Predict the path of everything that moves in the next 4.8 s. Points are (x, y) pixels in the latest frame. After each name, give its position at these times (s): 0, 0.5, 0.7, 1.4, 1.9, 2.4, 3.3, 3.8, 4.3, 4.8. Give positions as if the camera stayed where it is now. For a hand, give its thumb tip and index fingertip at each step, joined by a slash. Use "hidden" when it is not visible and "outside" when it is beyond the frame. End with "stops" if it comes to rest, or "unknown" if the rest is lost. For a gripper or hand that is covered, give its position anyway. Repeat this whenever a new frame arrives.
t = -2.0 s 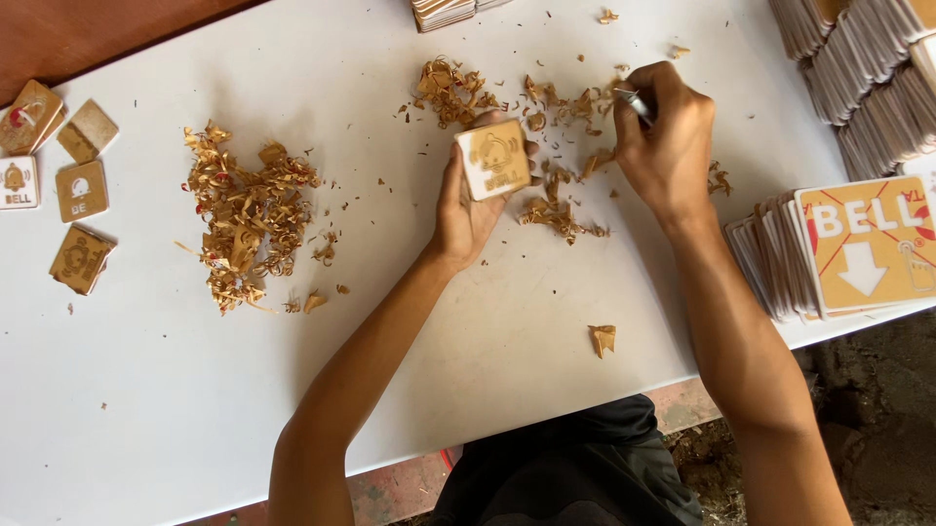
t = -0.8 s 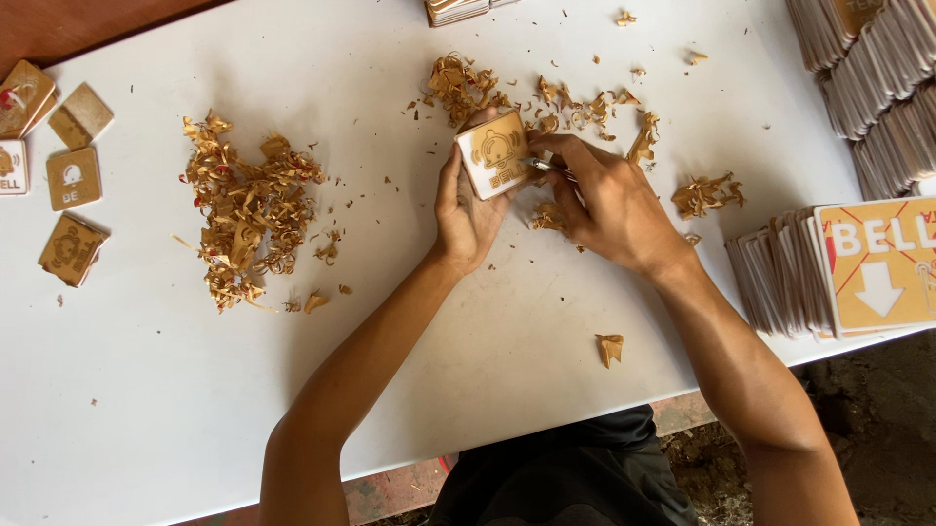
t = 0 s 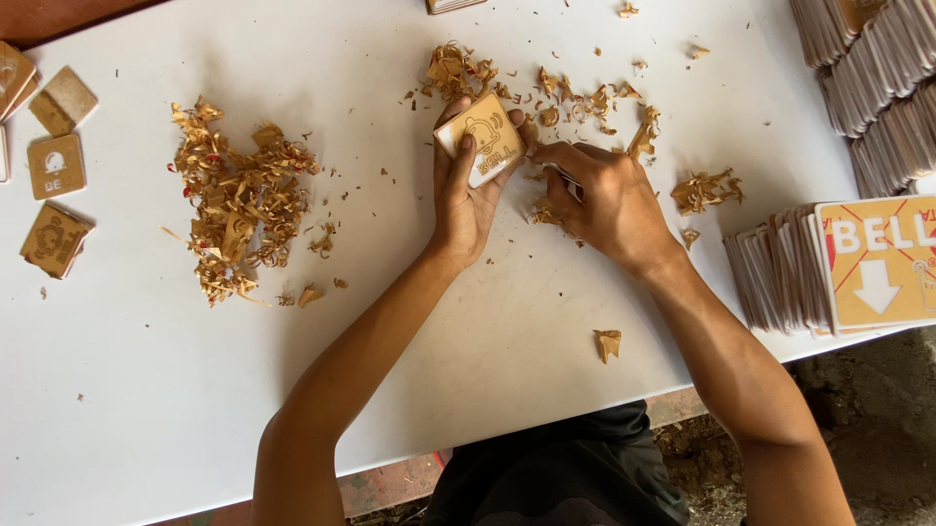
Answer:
small square BELL tile: (481, 139) (478, 138) (479, 139) (483, 141) (490, 145) (494, 146) (500, 150) (500, 150) (501, 151) (514, 154)
left hand: (467, 134)/(466, 97) (467, 138)/(466, 105) (469, 138)/(468, 104) (473, 141)/(473, 103) (484, 149)/(482, 110) (485, 149)/(483, 108) (501, 156)/(501, 116) (500, 155)/(496, 113) (495, 155)/(491, 115) (515, 162)/(519, 124)
right hand: (552, 177)/(535, 161) (556, 179)/(534, 156) (556, 179)/(534, 157) (552, 177)/(529, 151) (545, 175)/(529, 159) (544, 169)/(530, 164) (549, 168)/(537, 160) (544, 163)/(525, 152) (557, 174)/(528, 171) (583, 155)/(553, 149)

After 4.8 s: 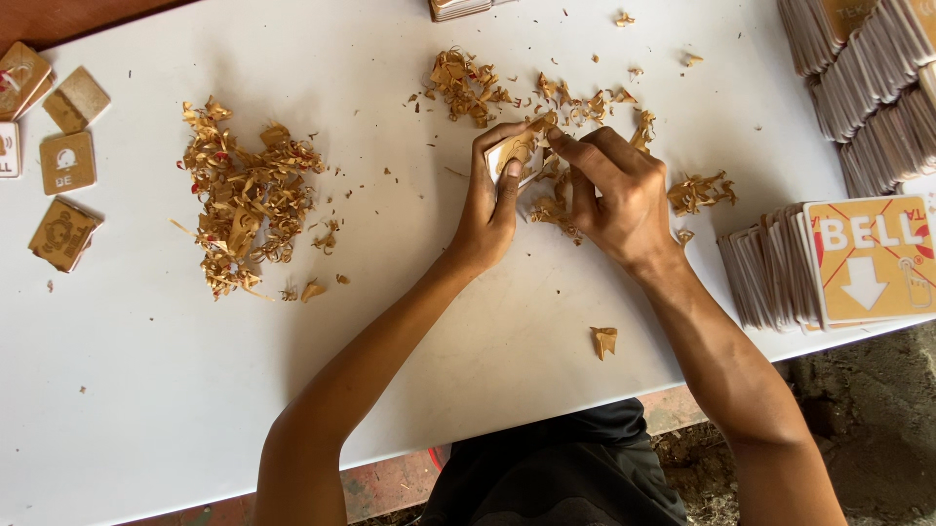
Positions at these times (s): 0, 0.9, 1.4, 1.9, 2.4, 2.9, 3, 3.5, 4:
small square BELL tile: (513, 153) (523, 161) (508, 153) (524, 162) (538, 170) (539, 168) (535, 169) (523, 158) (537, 167)
silver craft knife: hidden (594, 158) (600, 140) (572, 159) (581, 168) (573, 160) (561, 172) (573, 166) (556, 171)
left hand: (515, 162)/(519, 125) (497, 166)/(524, 116) (490, 158)/(502, 113) (497, 166)/(534, 114) (525, 173)/(562, 125) (524, 169)/(556, 119) (519, 169)/(548, 120) (510, 146)/(540, 111) (530, 174)/(561, 128)
right hand: (580, 154)/(551, 148) (557, 151)/(564, 132) (561, 149)/(579, 132) (544, 162)/(551, 144) (559, 169)/(564, 159) (562, 161)/(561, 145) (556, 168)/(552, 157) (549, 173)/(554, 168) (547, 175)/(550, 154)

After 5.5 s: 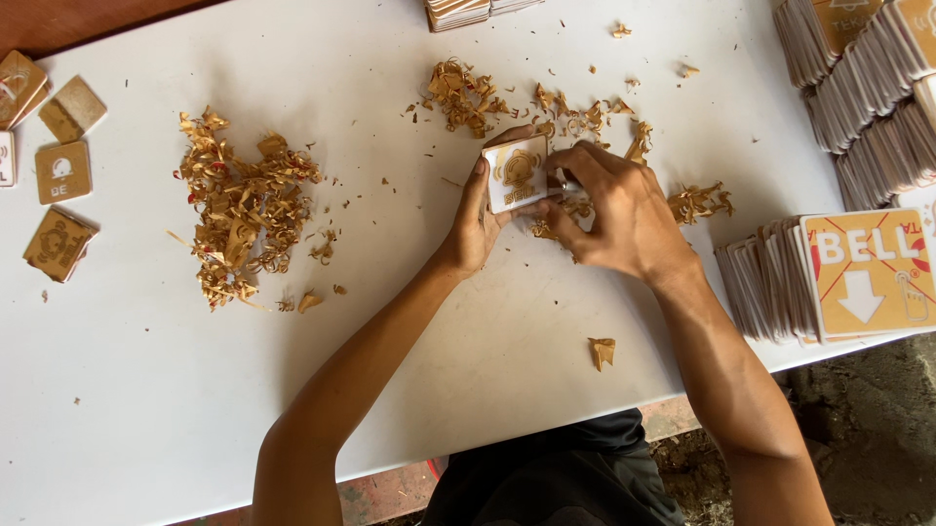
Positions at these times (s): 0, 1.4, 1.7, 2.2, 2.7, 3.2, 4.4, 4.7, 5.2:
silver craft knife: (563, 178) (525, 166) (524, 165) (537, 169) (551, 174) (556, 191) (568, 158) (536, 175) (540, 177)
left hand: (474, 155)/(530, 137) (486, 150)/(535, 134) (488, 151)/(534, 133) (490, 153)/(541, 135) (478, 155)/(533, 140) (487, 153)/(541, 139) (478, 152)/(539, 149) (490, 162)/(538, 145) (495, 168)/(546, 165)
right hand: (554, 209)/(551, 177) (539, 182)/(525, 178) (536, 182)/(524, 176) (538, 180)/(514, 158) (544, 179)/(527, 154) (542, 198)/(526, 158) (554, 198)/(554, 158) (546, 175)/(534, 167) (548, 175)/(536, 172)

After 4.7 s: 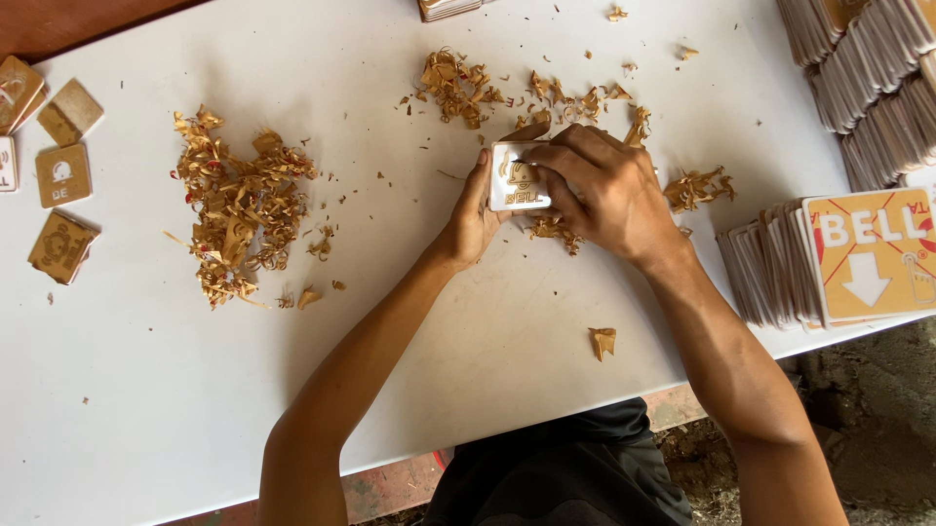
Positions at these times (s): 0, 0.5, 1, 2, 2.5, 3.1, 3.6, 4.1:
small square BELL tile: (521, 175) (520, 176) (533, 175) (549, 176) (554, 173) (530, 171) (522, 168) (522, 169)
silver craft knife: (528, 165) (532, 167) (586, 141) (610, 146) (613, 131) (582, 141) (529, 155) (526, 156)
left hand: (483, 153)/(532, 135) (487, 160)/(540, 155) (516, 184)/(540, 150) (537, 207)/(550, 205) (514, 198)/(560, 192) (521, 178)/(543, 156) (519, 169)/(522, 118) (521, 168)/(519, 117)
right hand: (538, 165)/(526, 157) (540, 165)/(528, 162) (538, 164)/(558, 118) (553, 150)/(561, 138) (559, 142)/(559, 139) (551, 153)/(556, 110) (553, 159)/(533, 150) (551, 168)/(532, 160)

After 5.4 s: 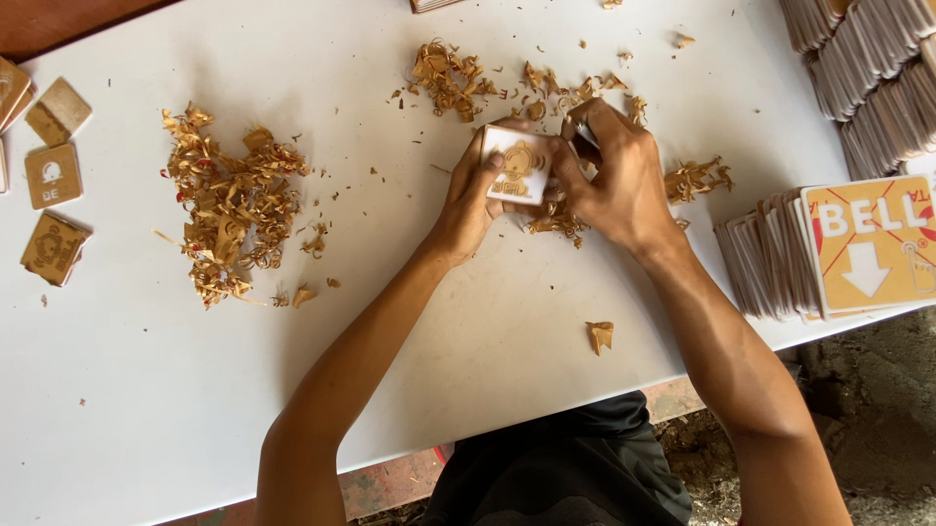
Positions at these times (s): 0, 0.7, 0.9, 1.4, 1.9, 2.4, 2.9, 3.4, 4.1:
small square BELL tile: (515, 165) (510, 152) (509, 155) (485, 148) (510, 156) (512, 164) stops
silver craft knife: (585, 134) (540, 166) (551, 169) (617, 160) (507, 150) (515, 152) (513, 149) (513, 150) (573, 164)
left hand: (497, 151)/(519, 122) (475, 140)/(510, 102) (496, 141)/(518, 111) (516, 161)/(486, 103) (466, 133)/(524, 115) (482, 137)/(529, 126) (484, 134)/(531, 122) (484, 142)/(529, 121) (493, 145)/(533, 117)
right hand: (564, 145)/(567, 135) (526, 166)/(518, 151) (527, 178)/(538, 146) (581, 162)/(587, 127) (538, 165)/(513, 158) (539, 161)/(518, 155) (535, 157)/(516, 155) (528, 157)/(514, 150) (529, 165)/(504, 155)

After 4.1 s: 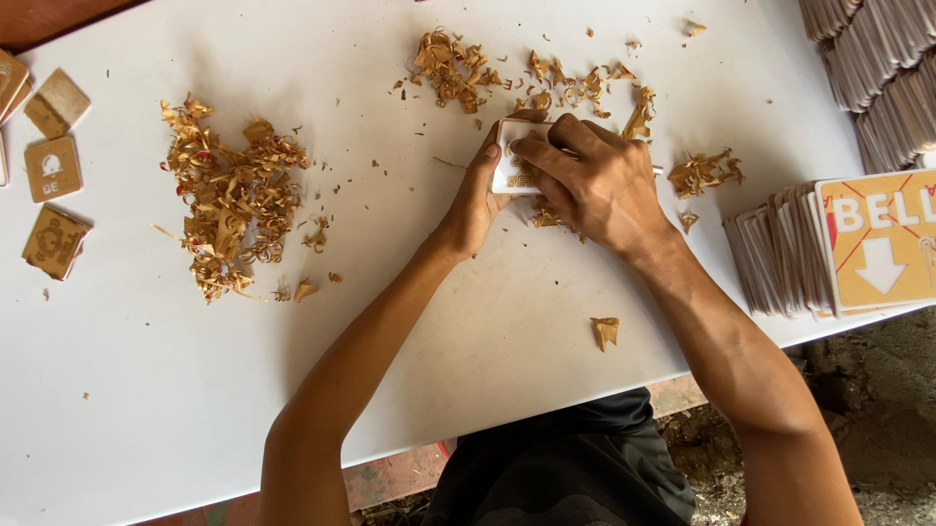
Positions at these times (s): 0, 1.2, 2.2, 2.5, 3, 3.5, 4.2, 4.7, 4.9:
small square BELL tile: (522, 156) (495, 138) (501, 139) (509, 142) (489, 135) (476, 134) (489, 140) (491, 144) (492, 147)
silver craft knife: (581, 158) (543, 139) (559, 162) (571, 152) (592, 135) (573, 136) (524, 149) (558, 148) (564, 152)
left hand: (498, 138)/(539, 109) (482, 132)/(493, 95) (494, 139)/(497, 94) (500, 142)/(505, 95) (480, 140)/(485, 92) (519, 157)/(469, 92) (456, 129)/(480, 92) (453, 129)/(492, 98) (453, 131)/(494, 101)
right hand: (535, 159)/(509, 148) (545, 147)/(530, 129) (539, 145)/(521, 125) (553, 138)/(533, 123) (588, 124)/(572, 66) (548, 161)/(570, 105) (539, 154)/(520, 147) (542, 162)/(520, 161) (538, 164)/(517, 165)

